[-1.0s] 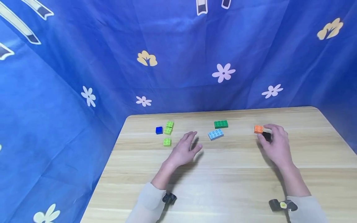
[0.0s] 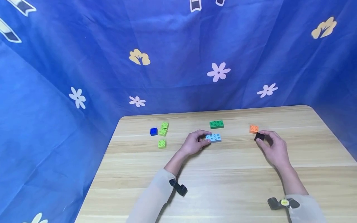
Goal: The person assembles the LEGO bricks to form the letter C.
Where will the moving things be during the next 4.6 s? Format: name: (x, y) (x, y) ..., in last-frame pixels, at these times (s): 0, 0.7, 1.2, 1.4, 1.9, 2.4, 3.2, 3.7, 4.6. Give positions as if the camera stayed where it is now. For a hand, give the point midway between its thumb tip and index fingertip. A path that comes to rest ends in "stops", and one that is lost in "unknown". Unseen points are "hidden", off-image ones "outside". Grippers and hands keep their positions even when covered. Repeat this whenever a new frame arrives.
black 2x2 brick: (259, 137) (230, 140) (222, 138) (222, 138) stops
lime green 2x2 brick: (162, 144) (162, 144) (162, 144) (162, 144) (162, 144) (162, 144) (162, 143) (169, 142) (201, 137)
left hand: (202, 138) (203, 139) (203, 140) (203, 140) (203, 140) (196, 138) (152, 145) (160, 143) (192, 139)
right hand: (249, 137) (221, 140) (213, 138) (212, 138) stops

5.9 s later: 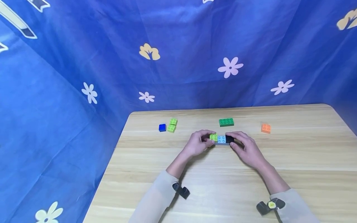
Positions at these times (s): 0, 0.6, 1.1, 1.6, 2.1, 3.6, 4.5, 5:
dark blue 2x2 brick: (162, 128) (162, 128) (162, 128) (162, 128) (163, 126) (214, 133) stops
left hand: (206, 138) (204, 137) (170, 122) (151, 123) (152, 126) (203, 133) stops

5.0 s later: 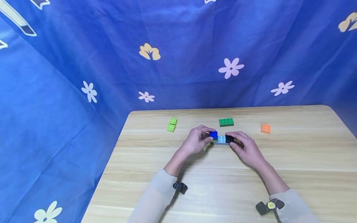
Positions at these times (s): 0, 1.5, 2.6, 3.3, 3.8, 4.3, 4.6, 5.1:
lime green 2x2 brick: (171, 128) (171, 127) (175, 127) (207, 130) (212, 134) stops
left hand: (205, 135) (160, 129) (165, 128) (197, 131) (203, 134) stops

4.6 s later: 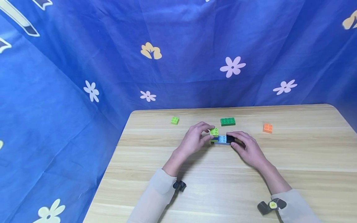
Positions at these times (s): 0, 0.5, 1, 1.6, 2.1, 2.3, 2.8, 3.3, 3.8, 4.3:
lime green 2x2 brick: (175, 121) (175, 121) (175, 121) (175, 121) (176, 121) (175, 123) (176, 125) (189, 122) (211, 128) (215, 130)
left hand: (205, 132) (207, 133) (207, 133) (194, 127) (167, 120) (168, 122) (167, 125) (180, 123) (203, 128) (207, 130)

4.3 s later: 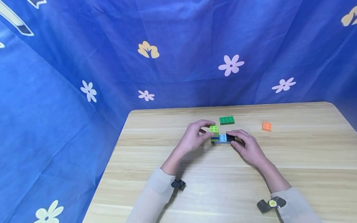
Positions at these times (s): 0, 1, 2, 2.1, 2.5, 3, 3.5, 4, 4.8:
dark green 2x4 brick: (226, 120) (226, 120) (226, 120) (226, 120) (226, 120) (227, 119) (222, 117) (225, 128) (225, 129)
left hand: (206, 129) (207, 130) (202, 125) (203, 122) (212, 121) (213, 119) (207, 118) (210, 128) (211, 129)

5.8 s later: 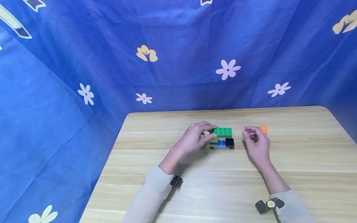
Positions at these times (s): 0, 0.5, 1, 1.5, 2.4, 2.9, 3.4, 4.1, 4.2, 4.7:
light blue 2x4 brick: (221, 145) (221, 145) (221, 145) (221, 145) (221, 146) (221, 146) (221, 146) (220, 155) stops
black 2x2 brick: (230, 142) (229, 143) (229, 143) (230, 142) hidden hidden hidden (228, 150) stops
lime green 2x2 brick: (214, 146) (213, 147) (214, 146) (213, 146) (214, 146) (214, 146) (214, 146) (211, 151) stops
orange 2x2 brick: (264, 129) (263, 130) (258, 132) (245, 133) (233, 136) (234, 137) (234, 134) (230, 138) (228, 138) (226, 139)
right hand: (236, 130) (255, 128) (247, 132) (234, 132) (219, 134) (220, 133) (220, 133) (232, 128) (233, 129) (231, 132)

